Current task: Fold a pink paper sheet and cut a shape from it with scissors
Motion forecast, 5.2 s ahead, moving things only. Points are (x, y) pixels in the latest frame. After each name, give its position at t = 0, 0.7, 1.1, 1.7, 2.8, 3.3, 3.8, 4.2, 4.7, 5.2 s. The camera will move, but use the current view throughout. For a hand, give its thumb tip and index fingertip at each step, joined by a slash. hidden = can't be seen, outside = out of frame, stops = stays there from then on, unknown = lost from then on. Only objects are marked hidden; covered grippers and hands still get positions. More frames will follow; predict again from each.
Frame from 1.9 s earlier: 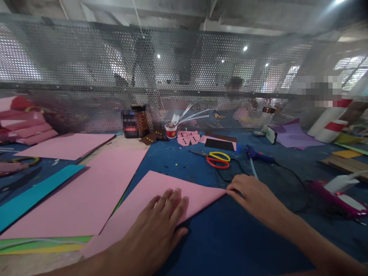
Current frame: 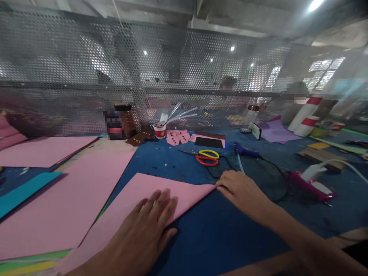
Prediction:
right hand: (220, 187)/(218, 190) (220, 187)/(219, 190) (220, 188)/(219, 189) (220, 187)/(216, 187) (220, 190)/(214, 189) (220, 190)/(216, 192) (220, 191)/(217, 193) (221, 192)/(217, 193) (225, 197)/(217, 196) (228, 198)/(216, 193)

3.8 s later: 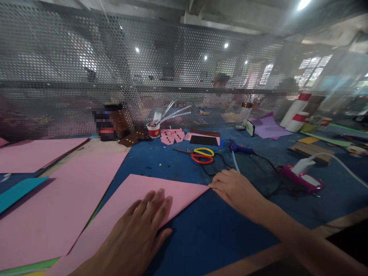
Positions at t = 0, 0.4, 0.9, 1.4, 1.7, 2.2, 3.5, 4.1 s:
left hand: (169, 229)/(172, 200) (168, 228)/(172, 200) (168, 229)/(171, 201) (168, 232)/(171, 201) (168, 233)/(171, 201) (167, 231)/(170, 201) (166, 232)/(176, 203) (168, 239)/(182, 210)
right hand: (214, 188)/(212, 190) (216, 189)/(212, 191) (220, 194)/(212, 194) (222, 195)/(211, 191) stops

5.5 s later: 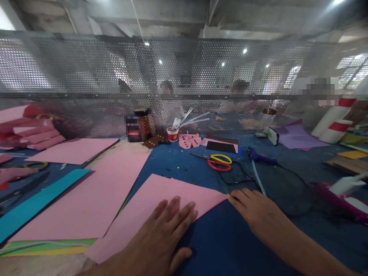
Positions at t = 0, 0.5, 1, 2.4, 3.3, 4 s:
left hand: (188, 247)/(199, 214) (185, 240)/(192, 208) (180, 238)/(189, 210) (185, 240)/(197, 214) stops
right hand: (244, 206)/(229, 199) (244, 206)/(229, 199) (244, 206)/(229, 199) (243, 206)/(230, 199) (238, 208)/(225, 202) (237, 212)/(224, 206)

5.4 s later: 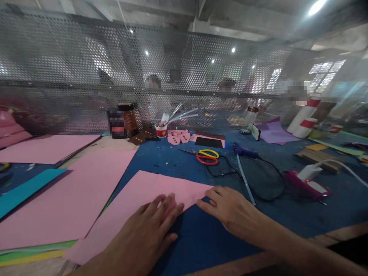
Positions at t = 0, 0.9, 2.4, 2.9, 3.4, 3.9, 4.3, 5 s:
folded pink paper sheet: (148, 202) (147, 203) (145, 204) (143, 206) stops
left hand: (173, 232)/(184, 207) (173, 234)/(182, 207) (152, 217)/(173, 210) (149, 214)/(172, 212) (152, 216)/(172, 212) (152, 217)/(172, 210) (153, 219)/(172, 211) (154, 220)/(171, 211)
right hand: (214, 207)/(199, 203) (203, 219)/(192, 212) (198, 223)/(183, 215) (196, 222)/(180, 217) (195, 223)/(177, 219) (193, 226)/(175, 219) (193, 225)/(175, 219) (189, 236)/(171, 226)

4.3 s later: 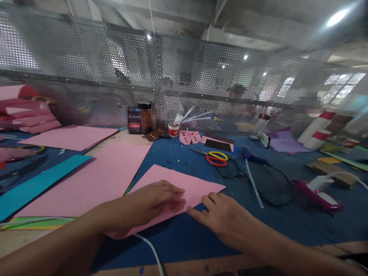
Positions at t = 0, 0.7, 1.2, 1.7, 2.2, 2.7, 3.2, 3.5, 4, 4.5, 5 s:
left hand: (174, 204)/(189, 200) (176, 204)/(188, 200) (174, 202)/(188, 201) (171, 205)/(186, 203) (163, 204)/(185, 201) (167, 207)/(185, 200) (168, 204)/(185, 200) (168, 205)/(186, 200) (169, 199)/(185, 195) (161, 194)/(177, 188) (163, 195)/(177, 189)
right hand: (206, 216)/(190, 208) (202, 224)/(186, 214) (198, 226)/(182, 217) (191, 233)/(175, 222) (185, 232)/(167, 225) (173, 238)/(159, 229) (168, 240)/(151, 232) (169, 239)/(152, 231) (172, 237)/(155, 229) (171, 240)/(150, 234) (168, 243)/(144, 235)

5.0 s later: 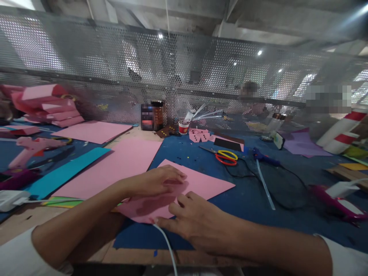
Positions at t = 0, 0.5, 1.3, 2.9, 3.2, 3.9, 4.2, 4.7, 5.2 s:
folded pink paper sheet: (173, 188) (173, 188) (172, 189) (186, 171) (185, 171) (186, 172) stops
right hand: (179, 230)/(159, 221) (208, 173)/(213, 172) (212, 180)/(218, 179) (190, 197)/(175, 194) (187, 199)/(172, 195) (180, 201)/(166, 197) (178, 202)/(165, 197) (221, 190)/(210, 189) (226, 172)/(229, 174)

